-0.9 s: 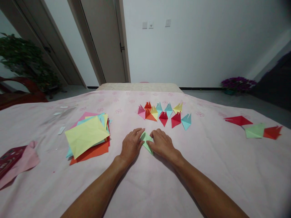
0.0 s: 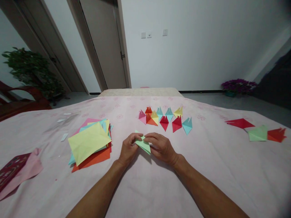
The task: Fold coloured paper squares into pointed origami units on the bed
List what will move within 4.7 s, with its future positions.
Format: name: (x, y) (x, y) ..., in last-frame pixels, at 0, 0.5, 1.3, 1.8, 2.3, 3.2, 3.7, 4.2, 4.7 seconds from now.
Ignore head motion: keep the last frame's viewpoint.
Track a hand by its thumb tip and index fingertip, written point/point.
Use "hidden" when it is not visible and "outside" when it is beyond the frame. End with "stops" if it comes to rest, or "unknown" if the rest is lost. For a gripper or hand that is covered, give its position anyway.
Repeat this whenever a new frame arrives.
left hand: (140, 142)/(141, 141) (137, 151)/(143, 146) (139, 146)/(139, 147) (137, 145)/(138, 138) (143, 153)/(144, 143) (139, 149)/(137, 139) (140, 149)/(138, 139) (140, 149)/(139, 137) (141, 144)/(142, 135)
right hand: (149, 146)/(143, 141) (149, 149)/(144, 151) (147, 144)/(145, 146) (146, 143)/(148, 142) (146, 143)/(148, 143) (146, 142)/(140, 138) (144, 142)/(139, 139) (144, 143)/(140, 140) (146, 145)/(145, 142)

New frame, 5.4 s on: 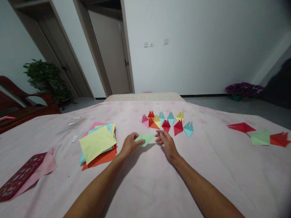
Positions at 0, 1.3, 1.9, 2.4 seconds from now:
left hand: (144, 141)/(140, 141) (147, 142)/(145, 142) (147, 142)/(149, 142) (148, 142)/(149, 141)
right hand: (160, 133)/(156, 132) (151, 142)/(154, 143) (152, 139)/(153, 140) (152, 139)/(153, 140)

